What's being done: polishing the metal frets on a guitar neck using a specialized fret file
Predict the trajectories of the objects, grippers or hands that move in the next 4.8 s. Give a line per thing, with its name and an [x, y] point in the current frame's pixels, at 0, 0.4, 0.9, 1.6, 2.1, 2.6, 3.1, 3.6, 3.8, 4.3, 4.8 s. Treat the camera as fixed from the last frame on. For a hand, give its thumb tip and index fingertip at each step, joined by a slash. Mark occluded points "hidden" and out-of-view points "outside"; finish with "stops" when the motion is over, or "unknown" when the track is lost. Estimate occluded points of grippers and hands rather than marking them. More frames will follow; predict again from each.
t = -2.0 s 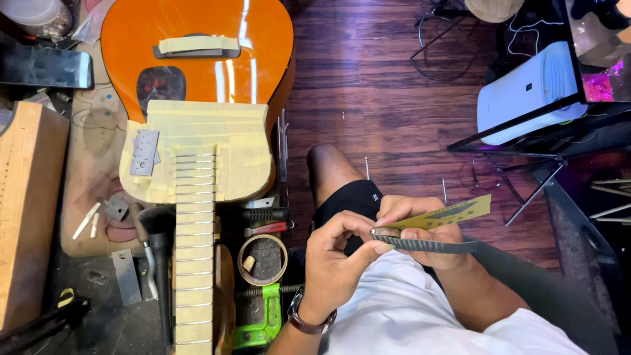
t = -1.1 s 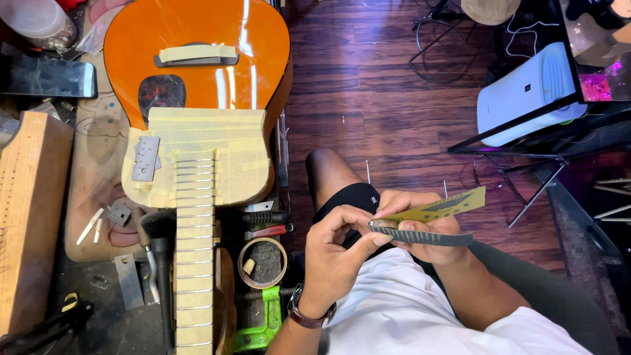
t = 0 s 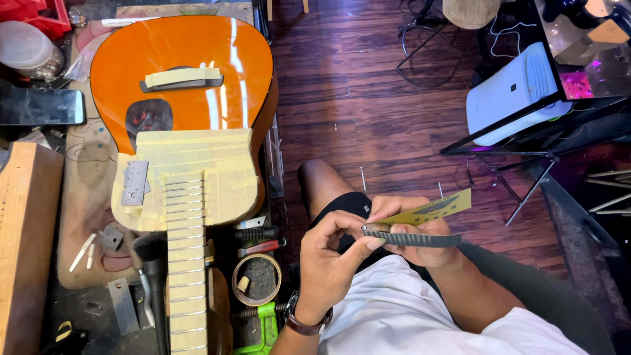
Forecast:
fret file wrapped in sandpaper strip: [412, 235] [412, 231] [411, 232] [414, 228] [394, 199] [365, 211] [348, 230] [346, 244] [344, 255] [297, 306] outside
left hand: [378, 237]/[365, 237] [378, 233]/[365, 233] [378, 234]/[365, 234] [383, 231]/[370, 228] [370, 208]/[358, 204] [344, 227]/[328, 228] [325, 249]/[308, 249] [320, 259]/[309, 259] [309, 275]/[303, 271] outside/[253, 328] outside
right hand: [398, 228]/[372, 222] [396, 222]/[372, 218] [398, 224]/[374, 220] [399, 220]/[378, 216] [382, 195]/[369, 200] [350, 211]/[355, 226] [339, 231]/[340, 243] [335, 244]/[324, 250] [340, 276]/[317, 270] [295, 319]/[280, 309] outside

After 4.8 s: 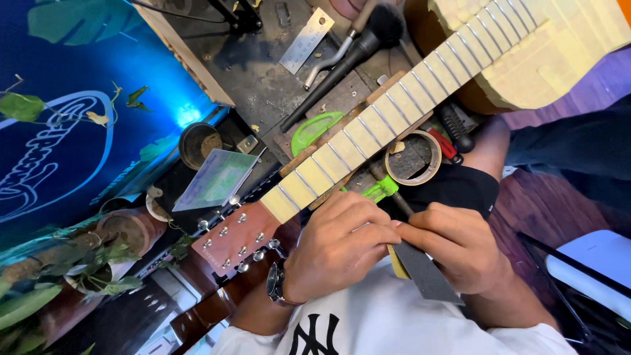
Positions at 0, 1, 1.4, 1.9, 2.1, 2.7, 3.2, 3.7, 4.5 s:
fret file wrapped in sandpaper strip: [419, 268] [421, 271] [413, 265] [423, 194] [420, 190] [414, 188] [358, 131] [385, 172] [361, 144]
left hand: [393, 231]/[396, 238] [385, 227]/[380, 234] [372, 223]/[373, 233] [358, 190]/[306, 140] [360, 191]/[305, 139] [358, 186]/[306, 140] [353, 183]/[308, 138] [349, 178]/[308, 136] [354, 183]/[308, 140]
right hand: [408, 247]/[398, 228] [393, 244]/[385, 227] [374, 240]/[373, 218] [376, 173]/[384, 159] [372, 169]/[381, 158] [371, 168]/[377, 158] [343, 123]/[365, 145] [357, 151]/[363, 145] [345, 128]/[348, 130]

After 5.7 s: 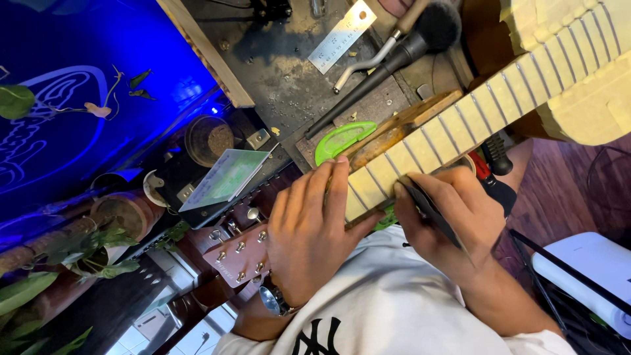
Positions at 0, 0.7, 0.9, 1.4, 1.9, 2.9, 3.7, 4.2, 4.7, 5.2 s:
fret file wrapped in sandpaper strip: [432, 210] [420, 194] [398, 165] [401, 173] [428, 208] [410, 186] [438, 236] [481, 284] [480, 325] [476, 317]
left hand: [387, 211]/[341, 158] [387, 213]/[341, 158] [388, 212]/[342, 162] [389, 213]/[342, 161] [387, 212]/[339, 158] [385, 213]/[338, 160] [389, 208]/[340, 162] [404, 246]/[359, 180] [418, 331]/[418, 300] [409, 299]/[411, 287]
right hand: [400, 185]/[410, 178] [392, 174]/[397, 168] [381, 144]/[386, 148] [384, 156]/[391, 149] [399, 184]/[407, 176] [387, 162]/[392, 164] [412, 216]/[416, 212] [421, 263]/[426, 253] [423, 329]/[420, 302] [412, 326]/[425, 279]

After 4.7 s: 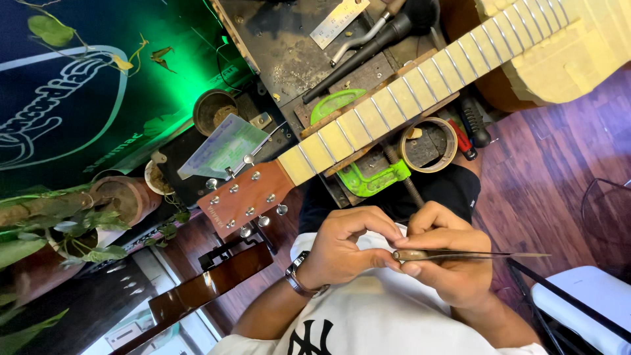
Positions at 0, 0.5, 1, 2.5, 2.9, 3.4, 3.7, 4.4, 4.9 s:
fret file wrapped in sandpaper strip: [456, 255] [452, 252] [450, 265] [485, 258] [481, 262] [477, 280] [473, 266] [487, 271] [495, 274]
left hand: [397, 264]/[398, 239] [389, 235]/[392, 233] [391, 241]/[397, 237] [441, 239]/[439, 222] [437, 243]/[433, 225] [433, 255]/[432, 238] [426, 261]/[427, 243] outside/[531, 347] outside
right hand: [403, 265]/[399, 239] [392, 266]/[404, 217] [392, 262]/[397, 233] [424, 232]/[455, 222] [418, 234]/[445, 224] [422, 243]/[443, 238] [434, 276]/[440, 236] [510, 281]/[498, 261] [495, 281]/[484, 254]

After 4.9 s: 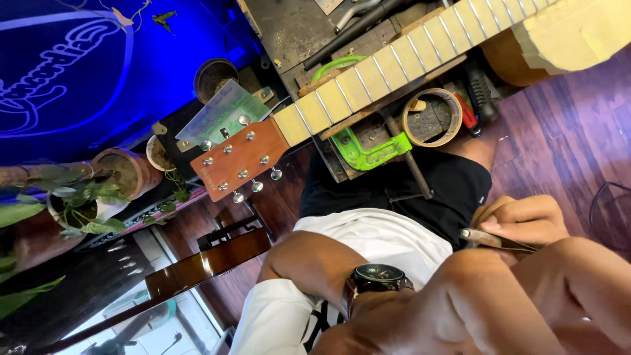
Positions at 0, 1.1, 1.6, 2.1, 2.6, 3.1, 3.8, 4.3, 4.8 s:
fret file wrapped in sandpaper strip: [498, 242] [448, 228] [441, 223] [427, 216] [419, 153] [425, 128] [376, 63] [403, 116] [411, 133]
left hand: outside/[519, 340] [415, 181]/[413, 184] [402, 181]/[403, 184] [379, 162]/[391, 177] [342, 125]/[322, 89] [339, 119]/[307, 77] [336, 118]/[307, 77] [337, 115]/[308, 76] [341, 138]/[310, 80]
right hand: [497, 248]/[487, 221] [421, 206]/[419, 189] [411, 188]/[404, 183] [399, 182]/[390, 174] [383, 138]/[397, 124] [381, 105]/[390, 103] [358, 61]/[375, 74] [369, 91]/[380, 87] [375, 107]/[386, 101]

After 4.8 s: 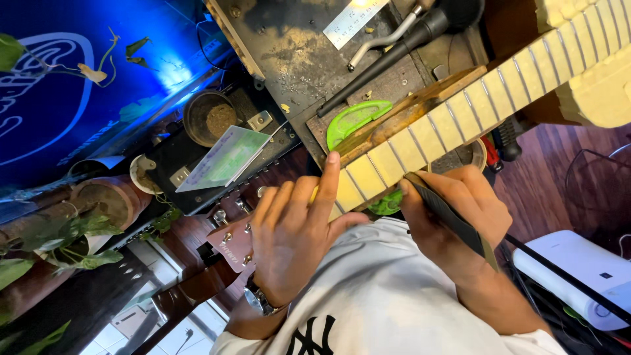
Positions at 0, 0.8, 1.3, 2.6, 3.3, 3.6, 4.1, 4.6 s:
fret file wrapped in sandpaper strip: [449, 216] [440, 201] [448, 215] [447, 214] [440, 194] [425, 171] [404, 128] [413, 154]
right hand: [405, 182]/[418, 175] [401, 170]/[410, 166] [407, 181]/[416, 177] [406, 177]/[416, 175] [402, 162]/[406, 164] [394, 150]/[400, 157] [382, 127]/[409, 148] [386, 139]/[392, 146]

